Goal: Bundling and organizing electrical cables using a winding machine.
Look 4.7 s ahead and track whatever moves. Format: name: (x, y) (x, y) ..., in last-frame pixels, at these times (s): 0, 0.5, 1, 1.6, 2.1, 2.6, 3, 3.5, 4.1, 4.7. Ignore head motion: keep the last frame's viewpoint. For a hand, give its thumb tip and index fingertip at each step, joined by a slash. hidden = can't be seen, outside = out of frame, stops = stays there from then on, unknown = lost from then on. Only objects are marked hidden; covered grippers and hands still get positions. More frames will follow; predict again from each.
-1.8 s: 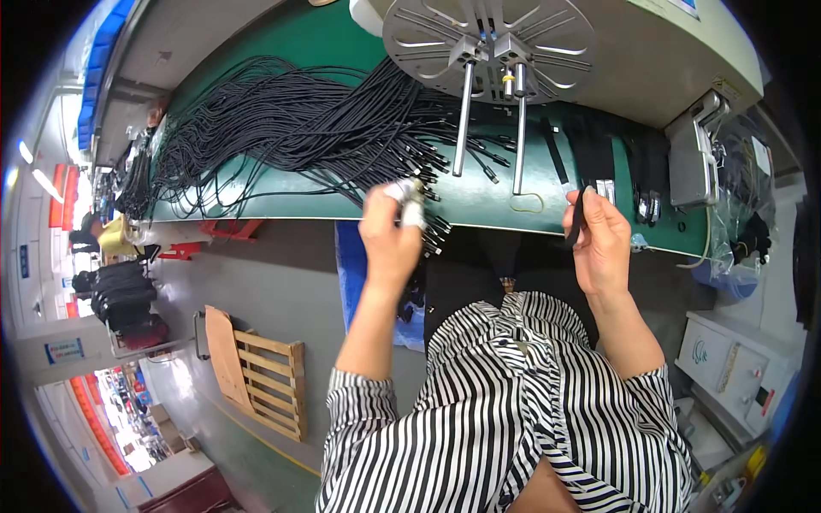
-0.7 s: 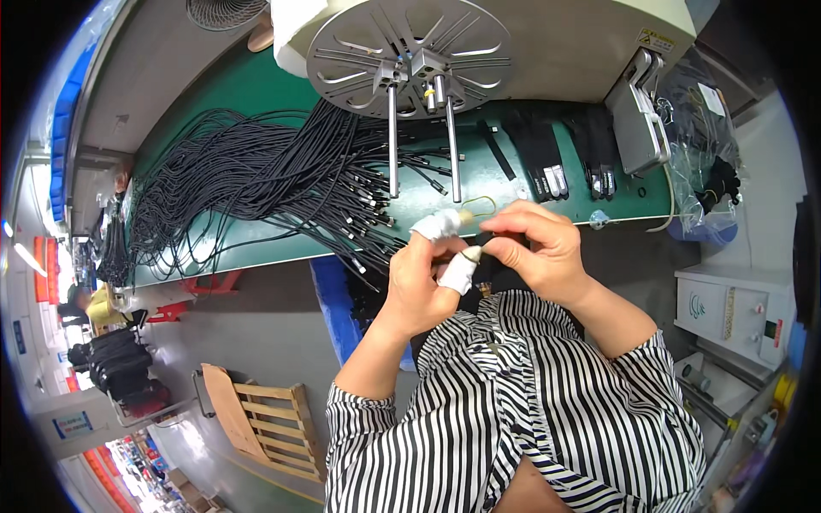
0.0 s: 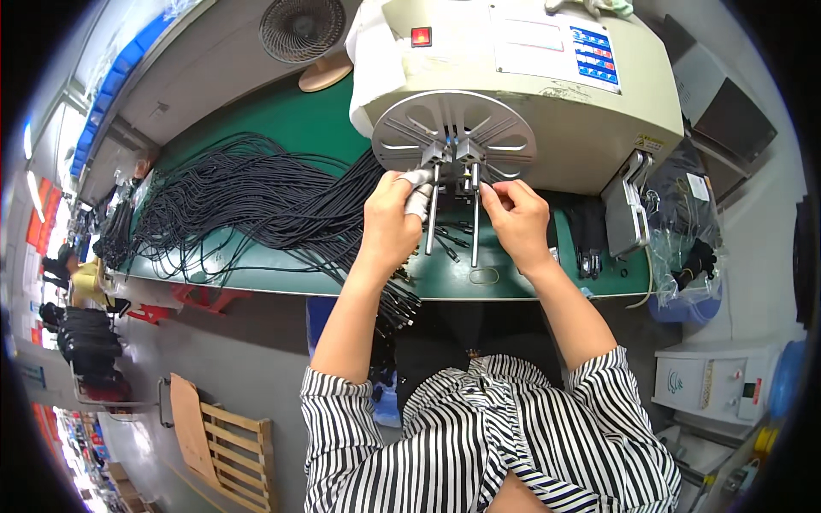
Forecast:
black cable: (449, 182) (441, 194) (440, 206) (453, 211) (444, 221) (447, 220) (446, 218) (445, 216) (438, 324) (472, 342)
left hand: (414, 195)/(422, 179) (399, 232)/(402, 220) (401, 250)/(404, 241) (449, 246)/(454, 236) (469, 229)/(468, 212) (470, 232)/(474, 212) (466, 229)/(472, 212) (470, 224)/(470, 209) (469, 342)/(472, 332) (491, 366)/(494, 348)
right hand: (483, 190)/(493, 191) (522, 224)/(523, 225) (518, 241)/(517, 241) (503, 253)/(501, 239) (487, 255)/(481, 237) (501, 202)/(503, 201) (480, 192)/(477, 188) (483, 235)/(481, 224) (503, 321)/(494, 307) (512, 373)/(516, 300)

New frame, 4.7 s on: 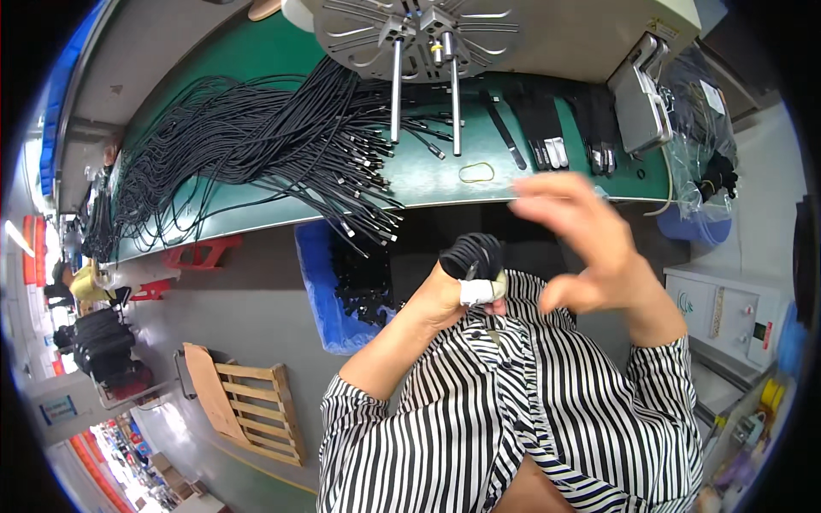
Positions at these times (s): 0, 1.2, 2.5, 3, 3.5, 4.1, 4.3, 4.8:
black cable: (471, 255) hidden (469, 303) (450, 300) (498, 246) (506, 251) (502, 249) (477, 274)
black velcro strap: hidden hidden (510, 291) (494, 324) hidden hidden hidden hidden
left hand: (497, 285)/(499, 261) (538, 345)/(563, 311) (510, 335)/(504, 316) (477, 329)/(472, 315) (482, 266)/(468, 253) (494, 266)/(480, 263) (485, 254)/(471, 256) (494, 288)/(479, 275)
right hand: (526, 296)/(524, 197) (504, 316)/(537, 312) (508, 302)/(504, 289) (523, 337)/(551, 330) (480, 281)/(503, 284) (494, 269)/(491, 257) (494, 247)/(488, 236) (474, 265)/(485, 250)

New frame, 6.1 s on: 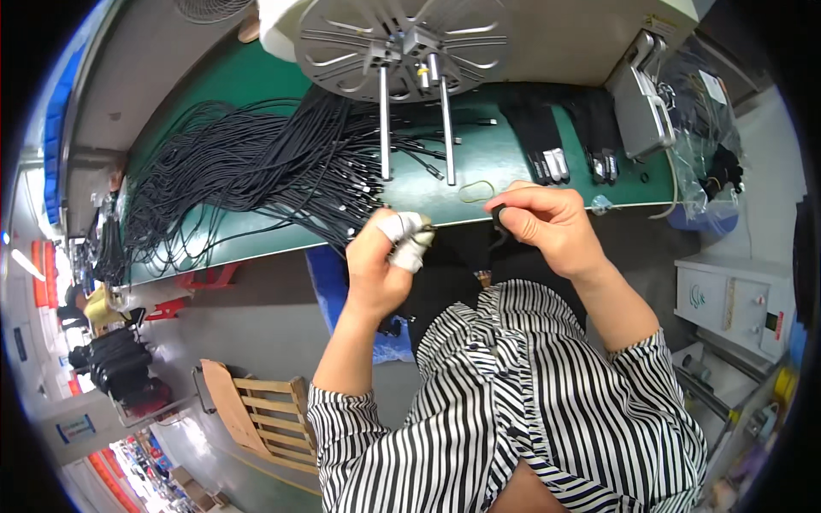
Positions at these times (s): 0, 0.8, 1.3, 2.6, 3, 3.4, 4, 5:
black cable: (427, 230) (480, 235) (428, 84) (420, 115) (418, 124) (422, 127) (416, 127) (472, 271)
left hand: (418, 234)/(417, 222) (466, 250)/(479, 220) (378, 95)/(390, 64) (357, 183)/(357, 167) (418, 170)/(423, 144) (460, 131)/(448, 115) (453, 128)/(457, 121) (515, 283)/(506, 242)
right hand: (504, 216)/(488, 205) (491, 245)/(504, 226) (468, 91)/(482, 92) (518, 154)/(515, 141) (469, 190)/(457, 154) (486, 175)/(474, 149) (496, 95)/(500, 82) (478, 332)/(451, 243)

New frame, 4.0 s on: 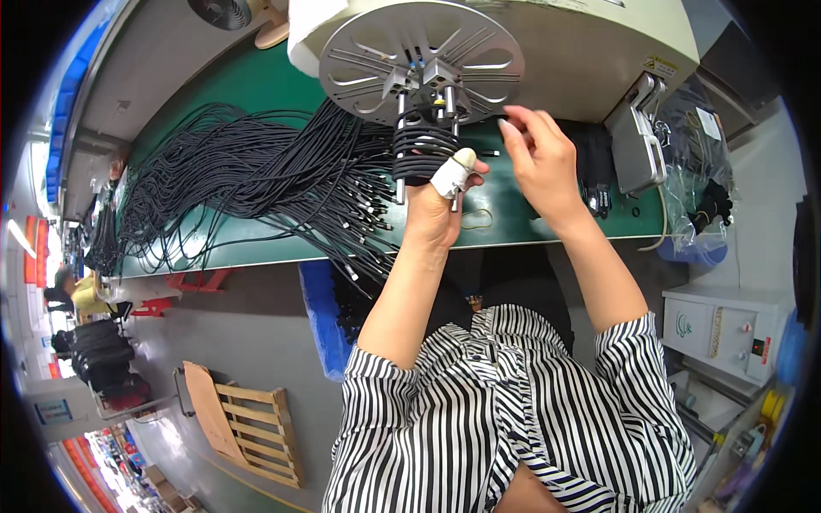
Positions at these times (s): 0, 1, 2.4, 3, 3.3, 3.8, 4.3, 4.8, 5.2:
black cable: (425, 154) (469, 293) (494, 268) (466, 340) (460, 320) (491, 258) (510, 280) (496, 289) (383, 325)
bunch of black velcro straps: (540, 174) (540, 174) (540, 174) (540, 174) (540, 174) (540, 174) (540, 174) (540, 174) (538, 153)
left hand: (459, 157)/(463, 151) (508, 306)/(501, 267) (497, 298)/(483, 282) (501, 377)/(498, 359) (490, 349)/(480, 331) (480, 279)/(466, 270) (494, 293)/(483, 281) (495, 301)/(480, 291) (403, 335)/(375, 326)
right hand: (502, 129)/(506, 116) (472, 350)/(452, 265) (508, 320)/(505, 310) (510, 336)/(536, 331) (527, 350)/(556, 346) (483, 293)/(497, 296) (494, 293)/(495, 270) (485, 286)/(489, 263) (531, 185)/(538, 165)

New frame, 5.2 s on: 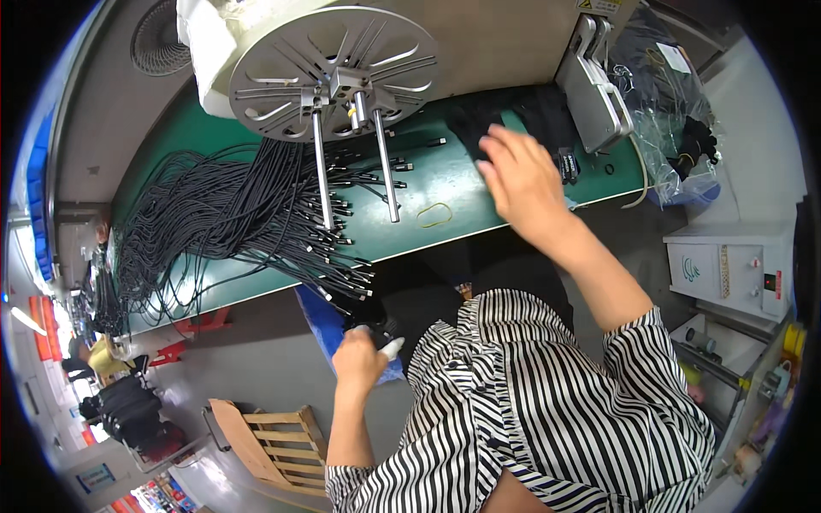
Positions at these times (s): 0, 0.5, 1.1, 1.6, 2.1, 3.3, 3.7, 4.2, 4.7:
black cable: hidden hidden hidden hidden (306, 225) (427, 256) (421, 238) (338, 125) (370, 137)
black velcro strap: hidden hidden hidden (655, 298) (581, 240) (452, 254) hidden hidden hidden
bunch of black velcro straps: (481, 133) (460, 181) (494, 186) (490, 181) (482, 181) stops
left hand: (395, 340)/(367, 336) (427, 247)/(446, 217) (467, 212)/(486, 182) (474, 213)/(492, 178) (303, 239)/(303, 220) (429, 264)/(419, 240) (397, 258)/(395, 235) (311, 169)/(311, 157) (314, 205)/(312, 189)
right hand: (485, 167)/(489, 145) (482, 172)/(485, 149) (492, 139)/(490, 129) (707, 306)/(728, 262) (591, 221)/(590, 193) (454, 258)/(450, 237) (445, 236)/(451, 227) (421, 138)/(423, 130) (455, 248)/(454, 241)

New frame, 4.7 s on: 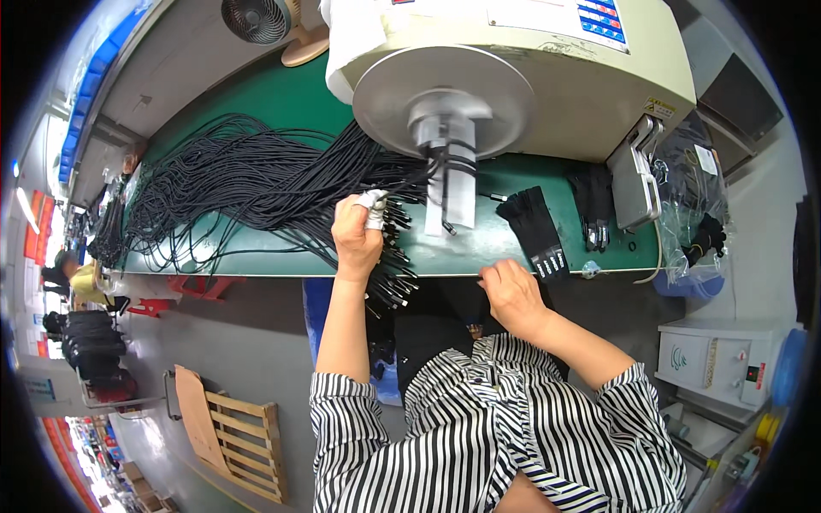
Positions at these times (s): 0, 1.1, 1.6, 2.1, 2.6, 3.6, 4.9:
black cable: (446, 167) (447, 192) (438, 191) (435, 191) (451, 223) (479, 283) (483, 323)
left hand: (378, 210)/(382, 194) (428, 226)/(432, 206) (466, 191)/(466, 178) (454, 191)/(465, 177) (511, 372)/(527, 339) (504, 310)/(493, 311) (490, 342)/(485, 333)
right hand: (487, 284)/(489, 277) (479, 243)/(473, 218) (504, 195)/(502, 172) (484, 221)/(478, 203) (473, 389)/(487, 345) (515, 311)/(516, 303) (504, 368)/(524, 367)

